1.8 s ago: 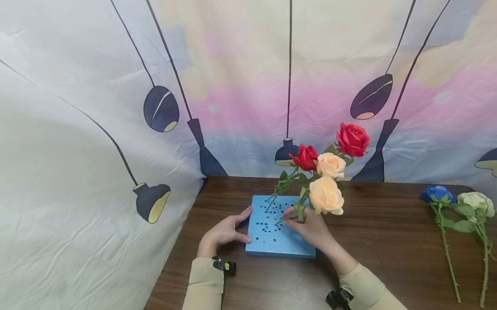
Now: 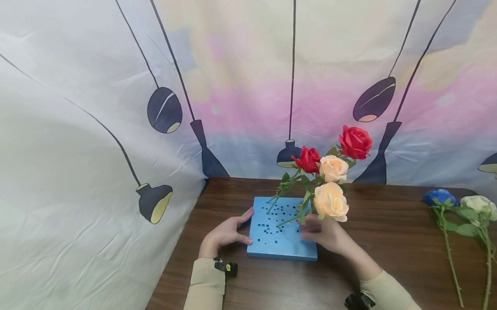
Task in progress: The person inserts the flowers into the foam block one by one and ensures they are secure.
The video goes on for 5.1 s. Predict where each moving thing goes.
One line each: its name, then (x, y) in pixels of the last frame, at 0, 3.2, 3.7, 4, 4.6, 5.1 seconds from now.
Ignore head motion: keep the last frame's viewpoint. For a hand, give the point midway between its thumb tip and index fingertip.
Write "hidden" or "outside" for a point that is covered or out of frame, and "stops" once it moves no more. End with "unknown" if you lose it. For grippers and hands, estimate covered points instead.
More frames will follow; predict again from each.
blue rose: (443, 223) hidden (430, 213) (417, 205) (410, 194) (409, 193)

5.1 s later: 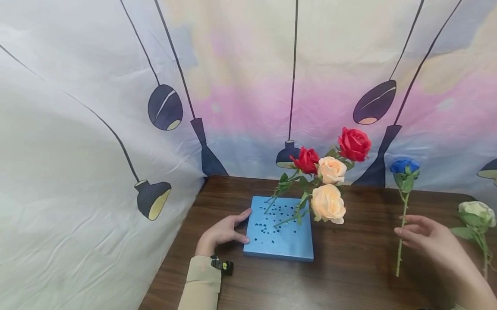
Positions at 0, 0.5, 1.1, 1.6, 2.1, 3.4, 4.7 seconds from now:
blue rose: (407, 196) (404, 198) (401, 199) (401, 199) (401, 199) (395, 180) (368, 184)
right hand: (396, 222) (394, 223) (392, 224) (392, 224) (392, 224) (356, 215) (321, 211)

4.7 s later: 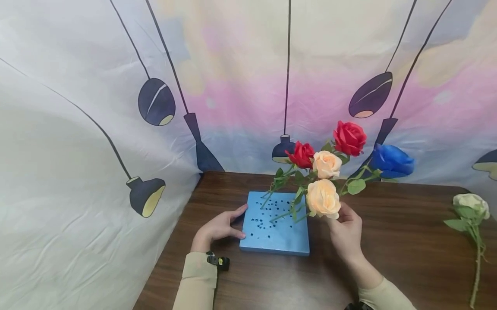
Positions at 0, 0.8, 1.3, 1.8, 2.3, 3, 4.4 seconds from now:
blue rose: (363, 179) (358, 189) (355, 189) (349, 189) stops
right hand: (317, 206) (309, 210) (306, 210) (305, 210) (303, 212) (300, 214) (308, 221)

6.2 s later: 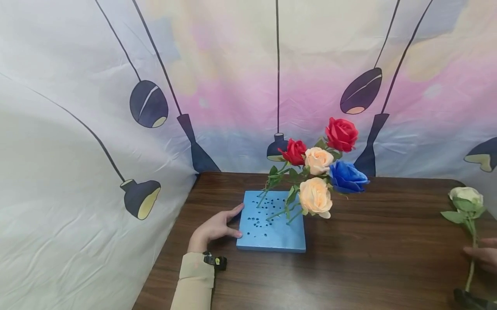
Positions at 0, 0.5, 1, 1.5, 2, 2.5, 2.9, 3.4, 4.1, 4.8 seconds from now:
cream-white rose: hidden hidden (459, 174) (446, 149) (339, 160) (252, 192) (258, 191) (262, 188) (281, 191) (299, 208)

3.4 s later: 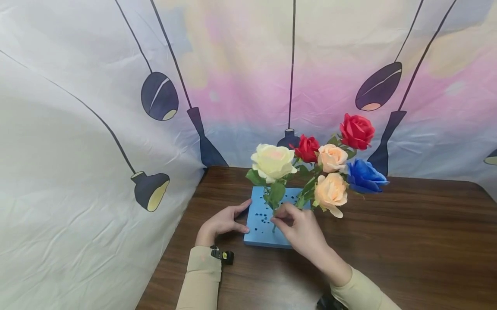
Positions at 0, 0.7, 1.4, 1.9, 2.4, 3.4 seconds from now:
cream-white rose: (275, 185) (293, 187) (312, 206) (312, 210) (326, 216) (343, 227)
right hand: (267, 221) (272, 222) (275, 226) (277, 222) (282, 224) (285, 229)

